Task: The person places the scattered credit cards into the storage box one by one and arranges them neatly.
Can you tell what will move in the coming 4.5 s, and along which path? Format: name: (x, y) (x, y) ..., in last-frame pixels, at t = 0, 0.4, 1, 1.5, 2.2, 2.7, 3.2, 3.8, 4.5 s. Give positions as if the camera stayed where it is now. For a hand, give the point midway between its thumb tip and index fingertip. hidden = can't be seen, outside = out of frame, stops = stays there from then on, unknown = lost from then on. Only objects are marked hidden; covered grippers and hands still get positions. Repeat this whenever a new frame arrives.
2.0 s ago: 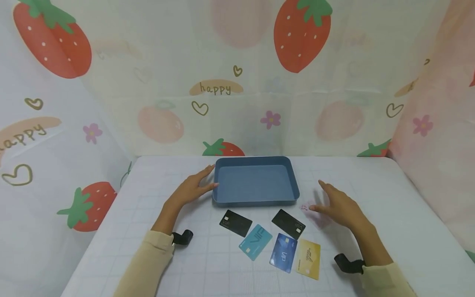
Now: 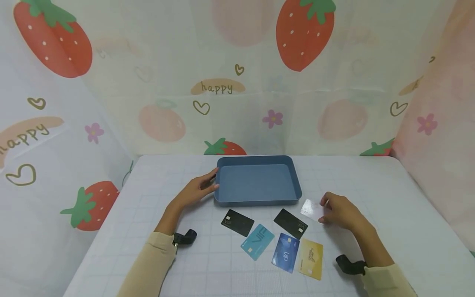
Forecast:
pale pink floral card: (314, 211) (315, 211) (319, 212) (321, 209) (314, 205) (306, 200) (294, 194) (282, 181) (270, 177)
right hand: (312, 210) (313, 208) (316, 204) (317, 202) (312, 196) (304, 191) (294, 184) (281, 173) (269, 168)

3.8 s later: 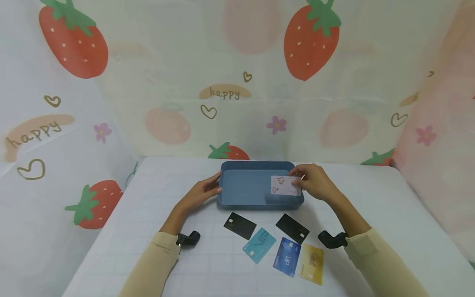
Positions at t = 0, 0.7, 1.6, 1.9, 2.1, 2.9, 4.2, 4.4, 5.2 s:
pale pink floral card: (286, 186) (274, 181) (257, 180) (250, 178) (248, 178) (239, 176) (235, 178) stops
right hand: (285, 177) (272, 173) (255, 172) (249, 170) (247, 169) (240, 169) (238, 169) stops

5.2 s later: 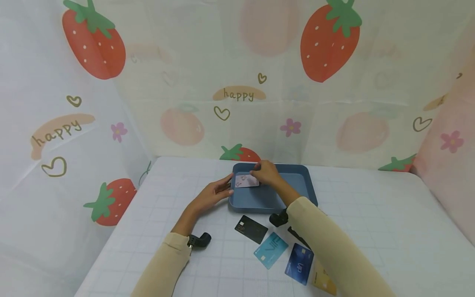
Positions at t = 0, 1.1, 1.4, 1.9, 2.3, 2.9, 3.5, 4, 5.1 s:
right hand: (249, 168) (251, 169) (251, 171) (256, 179) (263, 187) (273, 199) (283, 207) (290, 211) (305, 228)

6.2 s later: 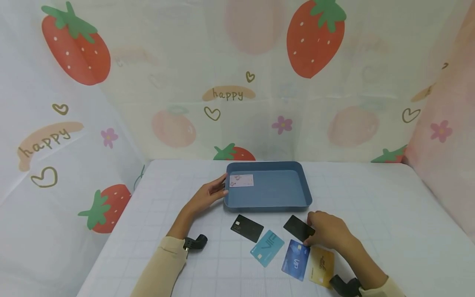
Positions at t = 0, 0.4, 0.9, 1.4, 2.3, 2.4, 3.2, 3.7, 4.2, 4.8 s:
black credit card: (300, 229) (299, 231) (299, 231) (298, 231) (294, 223) (293, 221) (290, 215) (289, 212) (287, 202) (284, 188)
right hand: (299, 230) (300, 231) (300, 229) (297, 226) (292, 217) (292, 215) (288, 208) (286, 204) (285, 193) (280, 180)

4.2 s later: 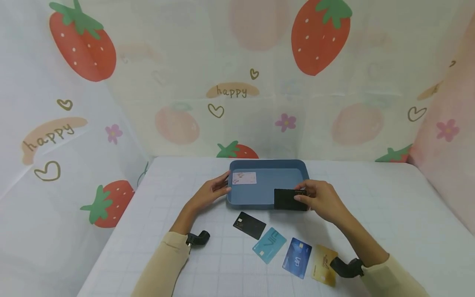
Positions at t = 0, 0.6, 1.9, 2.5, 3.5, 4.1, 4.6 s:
black credit card: (291, 200) (287, 186) (277, 176) (274, 177) (270, 176) stops
right hand: (288, 192) (283, 178) (274, 170) (271, 170) (269, 169) stops

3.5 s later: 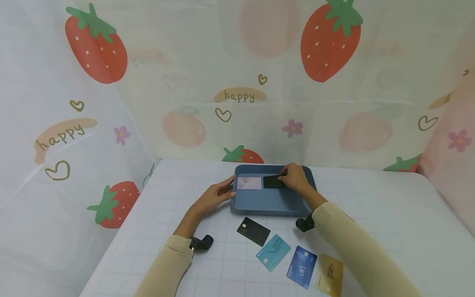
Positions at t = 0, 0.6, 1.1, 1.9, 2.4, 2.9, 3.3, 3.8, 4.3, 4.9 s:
right hand: (275, 174) (272, 174) (273, 176) (274, 176) (274, 175) (272, 172) (271, 173) (273, 178) (279, 186) (289, 199)

